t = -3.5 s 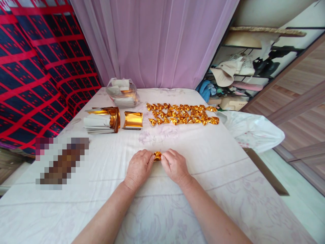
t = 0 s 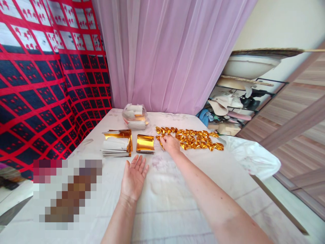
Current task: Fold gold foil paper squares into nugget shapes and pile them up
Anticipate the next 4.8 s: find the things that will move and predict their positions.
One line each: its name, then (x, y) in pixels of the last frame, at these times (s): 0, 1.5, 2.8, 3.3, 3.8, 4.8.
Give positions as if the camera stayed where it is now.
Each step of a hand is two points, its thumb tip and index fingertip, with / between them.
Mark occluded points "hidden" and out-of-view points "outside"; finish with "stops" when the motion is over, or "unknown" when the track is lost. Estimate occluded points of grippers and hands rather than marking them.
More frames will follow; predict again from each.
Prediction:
gold foil paper sheet: (145, 143) (146, 145) (174, 178) (171, 179) (171, 179) (169, 192)
left hand: (128, 159)/(137, 157) (127, 160)/(137, 156) (149, 163)/(152, 161) (170, 189)/(171, 183) (167, 185)/(169, 181) (171, 212)/(170, 198)
right hand: (161, 137)/(162, 142) (153, 156)/(153, 156) (181, 166)/(177, 162) (178, 168)/(177, 157) (185, 189)/(176, 172) (182, 197)/(178, 198)

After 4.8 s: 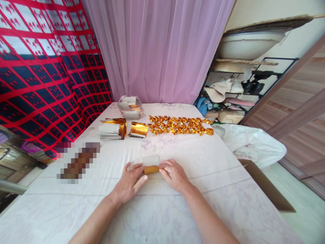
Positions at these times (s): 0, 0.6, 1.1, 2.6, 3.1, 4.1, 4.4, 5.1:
left hand: (148, 177)/(151, 170) (156, 185)/(158, 167) (160, 191)/(159, 168) (159, 189)/(159, 168) (159, 190)/(158, 169) (158, 188)/(158, 168) (157, 187)/(157, 169) (159, 184)/(156, 171)
right hand: (162, 169)/(159, 170) (161, 166)/(158, 162) (162, 164)/(160, 157) (160, 162)/(157, 158) (160, 163)/(157, 158) (160, 164)/(157, 158) (160, 168)/(157, 158) (165, 166)/(161, 165)

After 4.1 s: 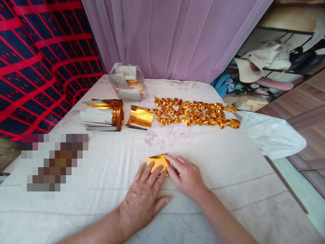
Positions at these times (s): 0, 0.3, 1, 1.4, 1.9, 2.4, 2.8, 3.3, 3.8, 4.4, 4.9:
left hand: (167, 199)/(167, 172) (166, 197)/(166, 173) (168, 196)/(165, 176) (166, 193)/(165, 174) (165, 193)/(164, 175) (158, 196)/(160, 178) (148, 194)/(153, 177) (150, 197)/(153, 181) (147, 194)/(151, 179) (144, 189)/(148, 181) (154, 197)/(156, 179)
right hand: (170, 167)/(165, 156) (169, 171)/(164, 157) (176, 169)/(171, 169) (170, 172)/(166, 174) (167, 171)/(164, 172) (167, 171)/(165, 173) (168, 171)/(165, 173) (160, 173)/(164, 173) (169, 170)/(166, 172) (169, 170)/(164, 171) (165, 172)/(164, 172)

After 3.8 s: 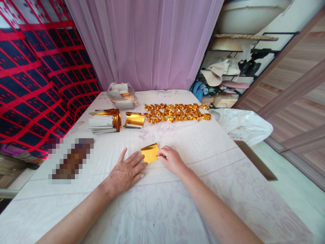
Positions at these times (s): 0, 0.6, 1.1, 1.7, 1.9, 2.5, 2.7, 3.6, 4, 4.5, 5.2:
left hand: (144, 174)/(147, 165) (141, 171)/(144, 166) (150, 176)/(151, 164) (160, 175)/(157, 163) (156, 173)/(155, 164) (148, 168)/(151, 164) (147, 167)/(151, 164) (145, 162)/(146, 163) (144, 162)/(144, 163) (143, 160)/(142, 163) (143, 159)/(141, 162)
right hand: (160, 157)/(158, 158) (160, 156)/(156, 157) (157, 158)/(157, 158) (162, 158)/(159, 158) (163, 158)/(159, 158) (157, 164)/(154, 162) (156, 164)/(154, 162) (156, 161)/(157, 163) (157, 159)/(158, 162) (157, 157)/(159, 161) (157, 155)/(160, 159)

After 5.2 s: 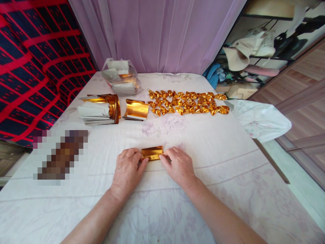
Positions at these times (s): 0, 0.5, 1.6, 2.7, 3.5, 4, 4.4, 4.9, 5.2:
left hand: (146, 158)/(143, 162) (145, 158)/(142, 163) (145, 159)/(142, 163) (147, 159)/(146, 159) (153, 158)/(145, 158) (143, 157)/(144, 155) (142, 158)/(144, 155) stops
right hand: (162, 154)/(165, 159) (162, 154)/(165, 160) (162, 154)/(165, 159) (157, 157)/(162, 156) (164, 155)/(162, 156) (163, 154)/(162, 155) (155, 167)/(152, 153) (156, 169)/(158, 151) (158, 171)/(160, 153)

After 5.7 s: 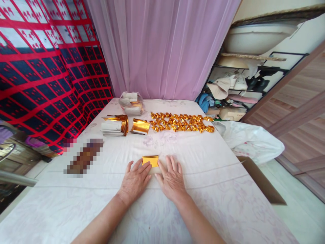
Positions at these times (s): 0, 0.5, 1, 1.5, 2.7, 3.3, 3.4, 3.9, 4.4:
left hand: (149, 175)/(152, 167) (150, 176)/(152, 166) (147, 180)/(149, 168) (146, 181)/(148, 168) (145, 179)/(148, 169) (145, 165)/(143, 155) (144, 165)/(142, 156) (143, 167)/(142, 164) (143, 168)/(142, 164)
right hand: (155, 174)/(158, 161) (154, 175)/(153, 162) (153, 178)/(155, 164) (153, 177)/(156, 162) (158, 174)/(162, 162) (161, 167)/(161, 156) stops

